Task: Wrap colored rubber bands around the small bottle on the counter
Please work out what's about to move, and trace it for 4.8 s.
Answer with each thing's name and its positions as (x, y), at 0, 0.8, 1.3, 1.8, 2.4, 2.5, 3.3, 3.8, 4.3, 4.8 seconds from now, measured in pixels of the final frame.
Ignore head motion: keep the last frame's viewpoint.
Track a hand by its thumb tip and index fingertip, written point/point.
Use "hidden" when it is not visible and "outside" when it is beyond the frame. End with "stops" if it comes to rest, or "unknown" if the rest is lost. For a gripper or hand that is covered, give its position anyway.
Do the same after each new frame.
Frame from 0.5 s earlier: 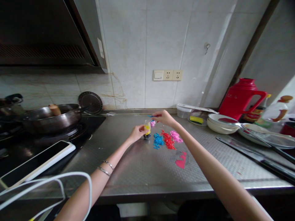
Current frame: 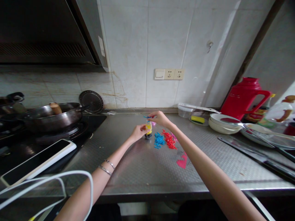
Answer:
pinch of blue rubber bands: (147, 117) (149, 125) hidden hidden hidden hidden hidden hidden hidden hidden
single blue rubber band: hidden hidden hidden hidden (138, 130) (140, 125) hidden hidden hidden hidden
left hand: (151, 130)/(150, 127) (151, 130)/(151, 127) (151, 131)/(151, 128) (136, 135)/(136, 131) (136, 130)/(137, 131) (139, 125)/(139, 126) (149, 128)/(149, 124) (149, 128)/(150, 125) stops
right hand: (148, 119)/(147, 119) (150, 118)/(148, 120) (148, 127)/(148, 121) (147, 133)/(148, 128) (147, 134)/(148, 130) (147, 134)/(148, 130) (148, 135)/(148, 130) (162, 137)/(160, 134) (162, 136)/(158, 137) (160, 133)/(158, 134)

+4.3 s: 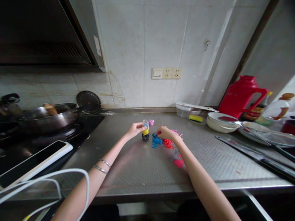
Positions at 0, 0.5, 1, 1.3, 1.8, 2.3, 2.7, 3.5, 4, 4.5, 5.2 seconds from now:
pinch of blue rubber bands: hidden (155, 133) (149, 118) (146, 121) hidden hidden hidden hidden hidden hidden hidden
pinch of blue rubber bands: hidden hidden hidden hidden hidden hidden hidden hidden hidden (153, 135) (145, 117)
right hand: (159, 136)/(156, 137) (157, 133)/(155, 134) (152, 119)/(150, 119) (149, 120)/(146, 121) (149, 116)/(148, 117) unknown

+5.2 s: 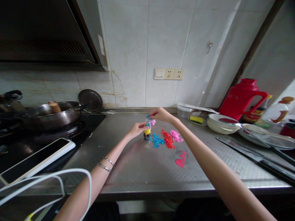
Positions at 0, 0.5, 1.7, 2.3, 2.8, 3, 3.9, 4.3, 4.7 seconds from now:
pinch of blue rubber bands: hidden hidden hidden hidden hidden hidden hidden (156, 137) (157, 126)
right hand: (150, 118)/(150, 118) (148, 120)/(149, 122) (147, 114)/(147, 122) (158, 154)/(153, 155) (161, 140)/(157, 142) (162, 137)/(158, 137) (161, 142)/(157, 140) (160, 139)/(157, 140) (159, 126)/(157, 126)

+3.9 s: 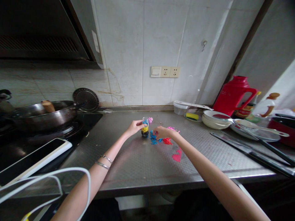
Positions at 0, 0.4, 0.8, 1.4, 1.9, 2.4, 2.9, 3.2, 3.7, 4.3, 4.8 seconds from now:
small clear bottle: (145, 128) (145, 128) (144, 128) (144, 128) (145, 128) (145, 128) (149, 122) (153, 121) stops
pinch of blue rubber bands: hidden (154, 134) (154, 124) (145, 117) (145, 121) hidden hidden hidden hidden hidden hidden
left hand: (147, 125)/(148, 123) (147, 125)/(148, 122) (147, 125)/(147, 123) (147, 126)/(148, 123) (147, 126)/(148, 123) (147, 125)/(148, 122) (147, 125)/(144, 120) (152, 134)/(150, 129) (163, 143)/(161, 139) (157, 138)/(157, 139) (149, 131)/(150, 131)
right hand: (158, 139)/(155, 137) (158, 136)/(155, 137) (156, 123)/(154, 123) (148, 117)/(145, 117) (147, 116)/(144, 117) (151, 130)/(146, 127) (148, 127)/(149, 124) (152, 124)/(153, 123) stops

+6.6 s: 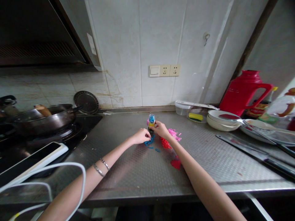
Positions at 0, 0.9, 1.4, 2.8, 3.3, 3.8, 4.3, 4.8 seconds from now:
pinch of blue rubber bands: (151, 139) (152, 117) (152, 116) hidden hidden hidden hidden hidden
left hand: (150, 139)/(152, 140) (154, 113)/(153, 112) (149, 114)/(151, 113) (154, 121)/(154, 120) stops
right hand: (150, 127)/(151, 125) (150, 127)/(151, 125) (150, 127)/(151, 125) (156, 137)/(148, 137) (155, 137)/(150, 138) unknown

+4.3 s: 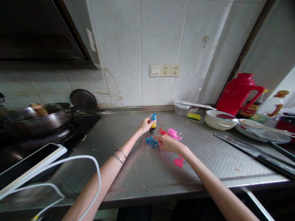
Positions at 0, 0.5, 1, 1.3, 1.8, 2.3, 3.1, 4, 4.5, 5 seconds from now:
pinch of blue rubber bands: hidden hidden hidden (153, 140) (155, 121) (153, 116) hidden hidden hidden hidden
right hand: (162, 145)/(153, 142) (154, 150)/(150, 139) (157, 143)/(154, 143) (157, 142)/(155, 145) (159, 123)/(156, 123) (155, 116)/(152, 115) (150, 111)/(150, 112) (156, 113)/(157, 117) (149, 143)/(151, 137) (150, 144)/(144, 139)

